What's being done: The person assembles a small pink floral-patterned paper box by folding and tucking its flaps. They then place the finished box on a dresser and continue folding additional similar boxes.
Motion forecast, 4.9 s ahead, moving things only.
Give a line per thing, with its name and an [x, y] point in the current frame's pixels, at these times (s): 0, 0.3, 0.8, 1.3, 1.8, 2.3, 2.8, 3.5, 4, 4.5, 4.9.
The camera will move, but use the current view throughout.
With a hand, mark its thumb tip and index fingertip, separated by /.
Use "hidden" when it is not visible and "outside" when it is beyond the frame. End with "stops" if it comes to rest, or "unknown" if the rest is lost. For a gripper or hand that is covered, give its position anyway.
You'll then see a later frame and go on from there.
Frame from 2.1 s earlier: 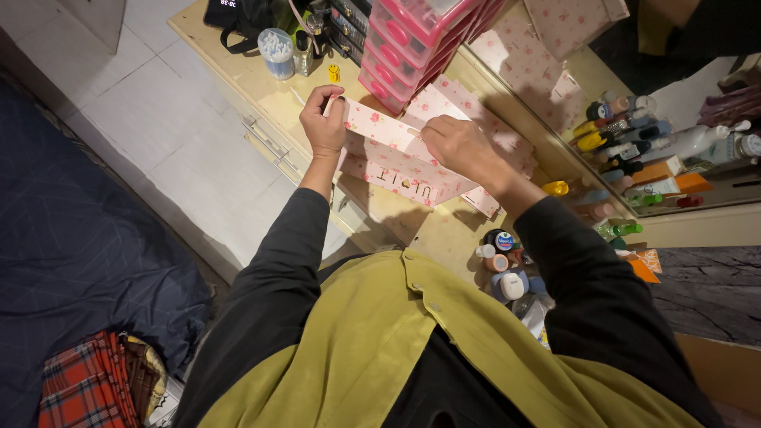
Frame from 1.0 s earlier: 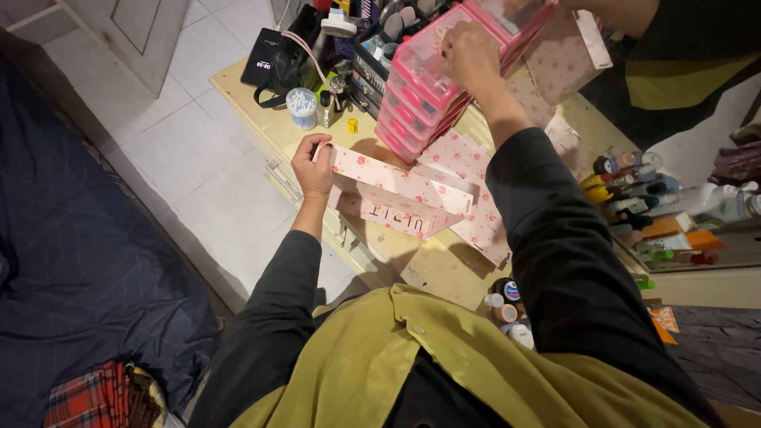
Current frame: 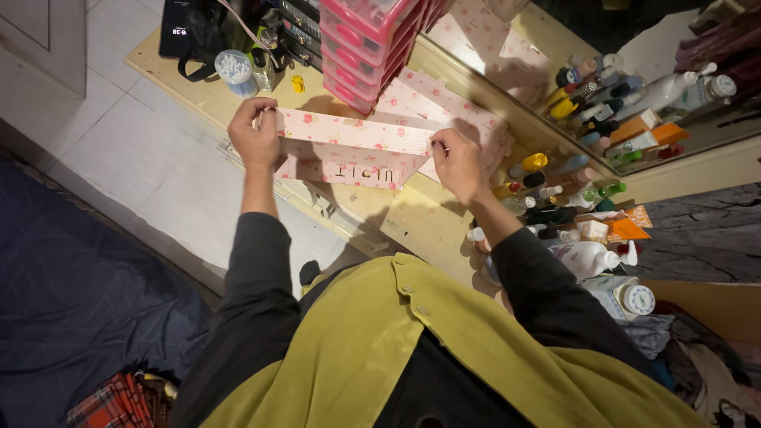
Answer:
pink floral box tray: [351, 147] [352, 155] [343, 149] [342, 149] [341, 145] [386, 174] [352, 178] [230, 324] outside outside [145, 414]
left hand: [269, 110]/[272, 104] [335, 139]/[326, 107] [414, 161]/[431, 139] [416, 156]/[429, 135] [418, 150]/[425, 128] [421, 119]/[418, 95] [265, 176]/[245, 154] [213, 388]/[207, 377] outside outside outside/[159, 426]
right hand: [434, 144]/[435, 140] [426, 149]/[432, 142] [428, 150]/[432, 146] [430, 151]/[434, 147] [436, 159]/[439, 143] [432, 143]/[434, 134] [408, 135]/[403, 134] [278, 250]/[287, 252] [236, 374]/[229, 371] [198, 395]/[189, 382] [215, 333]/[201, 334]

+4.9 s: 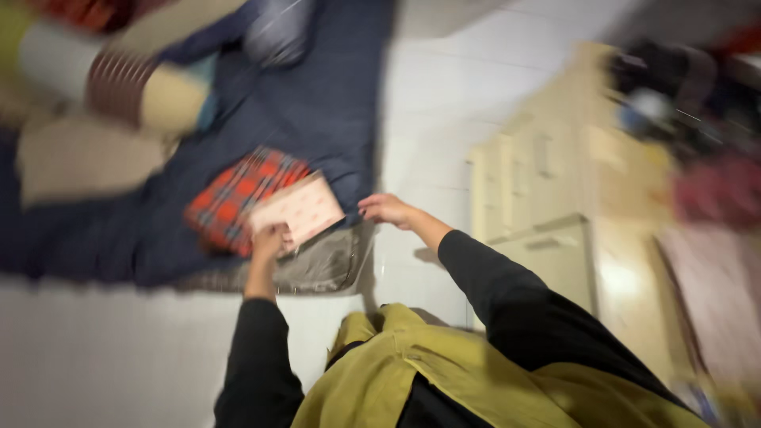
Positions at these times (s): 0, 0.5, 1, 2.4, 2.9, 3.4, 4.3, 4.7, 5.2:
pink floral box tray: [297, 212] [366, 194] [366, 194] hidden hidden hidden hidden hidden hidden
pink floral panel with slots: [719, 303] [719, 303] [719, 303] outside outside outside outside outside outside
left hand: [286, 224]/[289, 223] [531, 144]/[534, 140] [732, 177]/[740, 161] [691, 189]/[698, 183] [694, 188]/[709, 184] [715, 180]/[731, 180] outside outside outside
right hand: [367, 215]/[359, 205] [600, 182]/[598, 169] outside [735, 336]/[757, 337] [718, 338]/[741, 344] [725, 335]/[760, 346] [734, 319]/outside outside outside

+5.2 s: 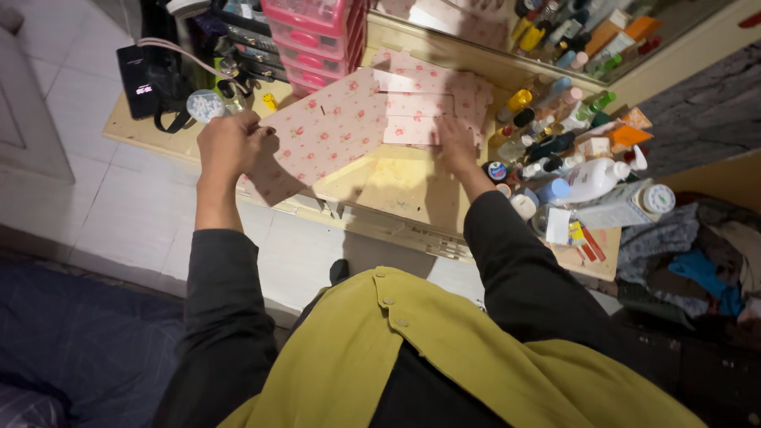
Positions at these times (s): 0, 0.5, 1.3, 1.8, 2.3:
pink floral panel with slots: [315, 134] [278, 131] [321, 101] [339, 102] [338, 105]
pink floral panel with rectangular cutout: [422, 109] [404, 109] [379, 174] [374, 184] [367, 185]
left hand: [270, 130]/[260, 127] [225, 136]/[219, 132] [273, 91]/[266, 85] [297, 85]/[285, 80] [295, 90]/[293, 81]
right hand: [439, 149]/[438, 120] [426, 145]/[415, 116] [414, 209]/[391, 187] [407, 219]/[383, 196] [404, 221]/[378, 197]

